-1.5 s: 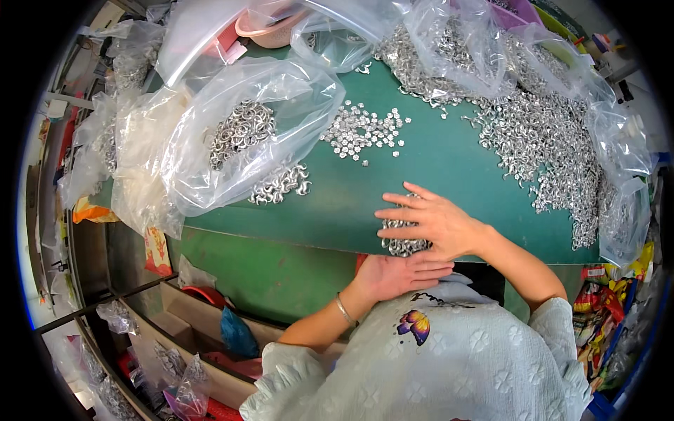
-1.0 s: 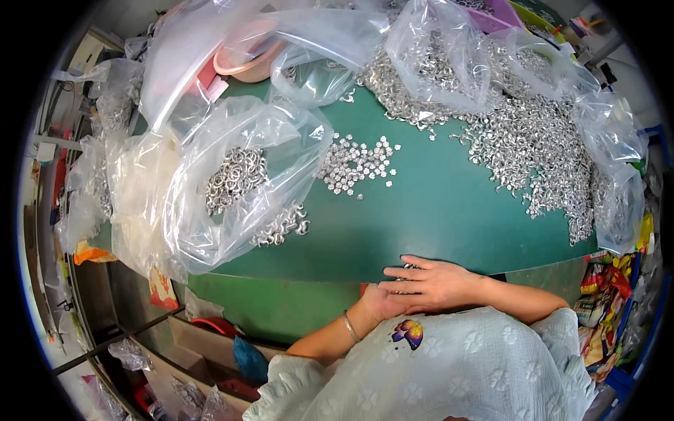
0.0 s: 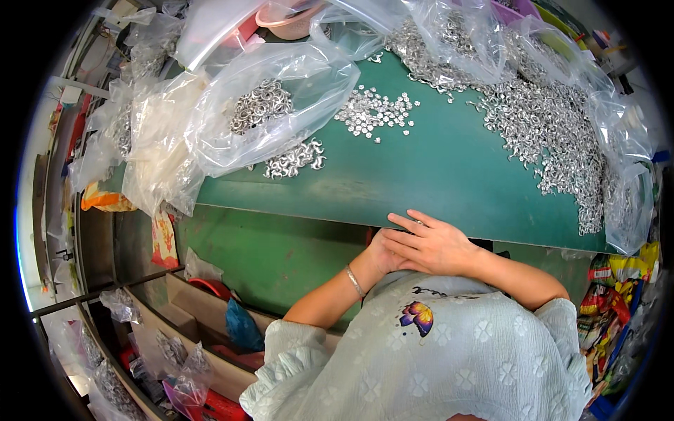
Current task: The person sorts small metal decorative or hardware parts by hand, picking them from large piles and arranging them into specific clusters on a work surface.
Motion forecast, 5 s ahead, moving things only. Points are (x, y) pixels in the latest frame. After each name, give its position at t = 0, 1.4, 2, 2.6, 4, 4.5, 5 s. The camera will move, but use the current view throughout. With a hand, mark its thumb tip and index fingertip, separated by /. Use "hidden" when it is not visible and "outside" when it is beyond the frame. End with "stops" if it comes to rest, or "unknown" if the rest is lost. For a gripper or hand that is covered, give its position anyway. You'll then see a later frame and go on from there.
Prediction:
left hand: (407, 203)/(431, 201) (405, 212)/(426, 213) (445, 147)/(468, 149) (409, 17)/(424, 18) (459, 162)/(471, 145) (459, 154)/(469, 143) (449, 134)/(456, 108)
right hand: (403, 266)/(385, 243) (401, 275)/(384, 253) (446, 236)/(433, 207) (443, 31)/(432, 17) (502, 184)/(498, 168) (495, 171)/(493, 156) (504, 155)/(504, 134)

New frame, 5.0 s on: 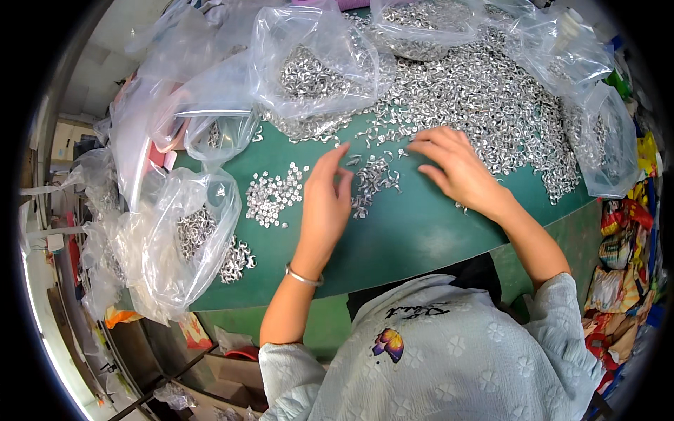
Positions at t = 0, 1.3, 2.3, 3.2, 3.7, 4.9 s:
left hand: (353, 179)/(348, 149) (337, 193)/(333, 184) (251, 250)/(244, 241) (309, 240)/(303, 222) (379, 218)/(394, 184) (399, 245)/(407, 233)
right hand: (424, 167)/(413, 145) (383, 164)/(370, 144) (288, 208)/(283, 205) (412, 169)/(403, 142) (446, 191)/(436, 172) (468, 217)/(471, 203)

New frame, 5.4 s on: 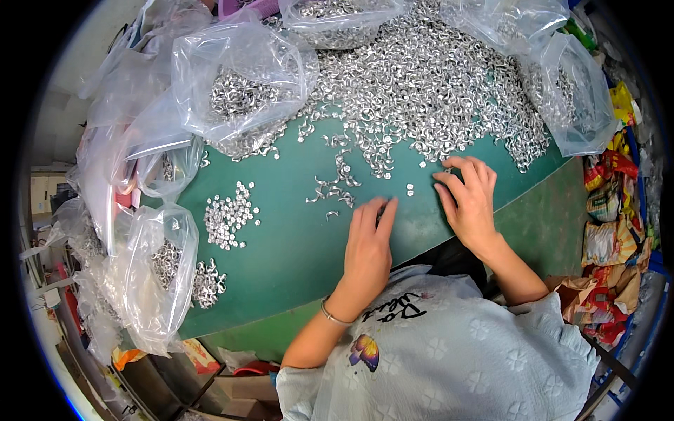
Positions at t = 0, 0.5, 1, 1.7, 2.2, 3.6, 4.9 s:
small bunch of flower-shaped metal pieces: (410, 191) (387, 213) (363, 235) (286, 250) (263, 251) hidden hidden
left hand: (382, 232)/(395, 203) (372, 246)/(380, 227) (375, 247)/(374, 227) (291, 265)/(294, 249) (321, 224)/(319, 200) (299, 225)/(261, 195) (286, 191)/(273, 183)
right hand: (435, 190)/(436, 176) (418, 201)/(416, 170) (396, 236)/(388, 204) (371, 180)/(363, 160) (366, 166)/(359, 157) (300, 169)/(293, 147) (287, 170)/(276, 163)

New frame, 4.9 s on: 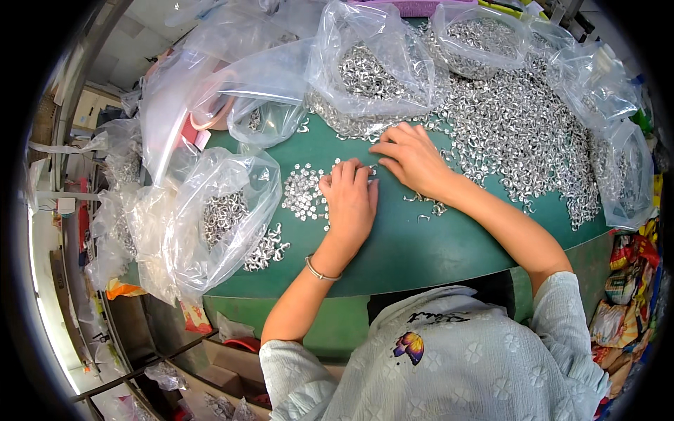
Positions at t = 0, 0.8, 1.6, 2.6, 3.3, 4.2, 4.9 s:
left hand: (376, 183)/(368, 171) (356, 180)/(349, 162) (428, 194)/(428, 161) (414, 248)/(418, 225) (394, 228)/(401, 214) (413, 253)/(410, 222) (414, 253)/(417, 229)
right hand: (384, 164)/(376, 154) (436, 157)/(433, 143) (463, 199)/(462, 165) (463, 241)/(460, 219) (480, 227)/(482, 216) (446, 247)/(448, 231) (444, 248)/(442, 235)

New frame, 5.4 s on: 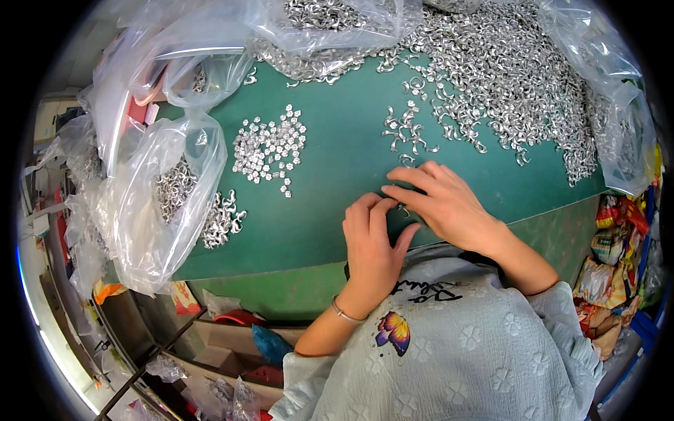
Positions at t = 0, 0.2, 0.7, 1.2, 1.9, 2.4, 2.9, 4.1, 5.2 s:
cluster of curved silver metal parts: (406, 128) (406, 128) (406, 128) (406, 128) (406, 128) (406, 128) (405, 129) (419, 175) (414, 180)
left hand: (407, 224)/(390, 200) (400, 219)/(392, 206) (398, 194)/(403, 171) (388, 183)/(389, 166) (377, 188)/(374, 166) (394, 203)/(404, 176) (377, 205)/(383, 189) (397, 189)/(413, 158) (379, 188)/(392, 134)
right hand: (412, 205)/(404, 192) (420, 204)/(412, 193) (475, 175)/(474, 156) (433, 182)/(434, 173) (427, 189)/(428, 179) (439, 183)/(443, 174) (420, 160)/(427, 145) (445, 182)/(428, 160) (448, 183)/(437, 153)

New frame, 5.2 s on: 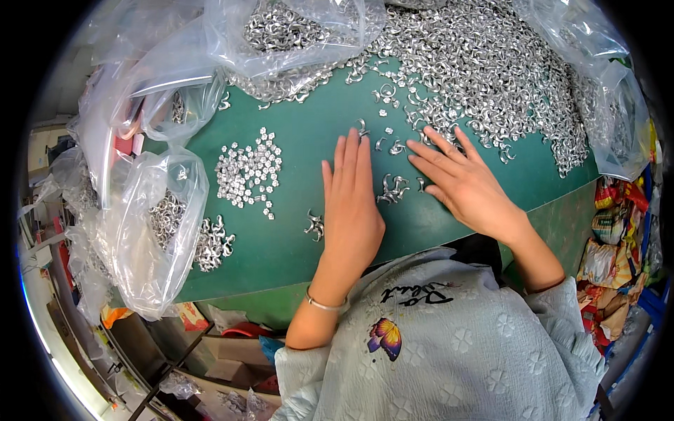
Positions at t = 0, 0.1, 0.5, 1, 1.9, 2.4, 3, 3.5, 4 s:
small bunch of curved silver metal parts: (315, 224) (315, 224) (315, 224) (315, 224) (315, 224) (315, 224) (320, 217) (324, 211) (321, 217)
cluster of curved silver metal parts: (393, 189) (393, 189) (393, 189) (393, 189) (420, 184) (405, 192) (405, 192) hidden hidden
left hand: (360, 200)/(367, 147) (363, 200)/(373, 148) (355, 199)/(360, 162) (359, 199)/(365, 173) (393, 212)/(411, 178) (364, 209)/(372, 187) (357, 209)/(349, 185) (337, 215)/(320, 190) (335, 224)/(315, 196)
right hand: (430, 189)/(415, 160) (427, 189)/(415, 155) (433, 167)/(427, 148) (399, 163)/(394, 155) (421, 140)/(418, 134) (405, 152)/(400, 141) (375, 148)/(360, 139) (358, 187)/(353, 181) (357, 202)/(357, 194)

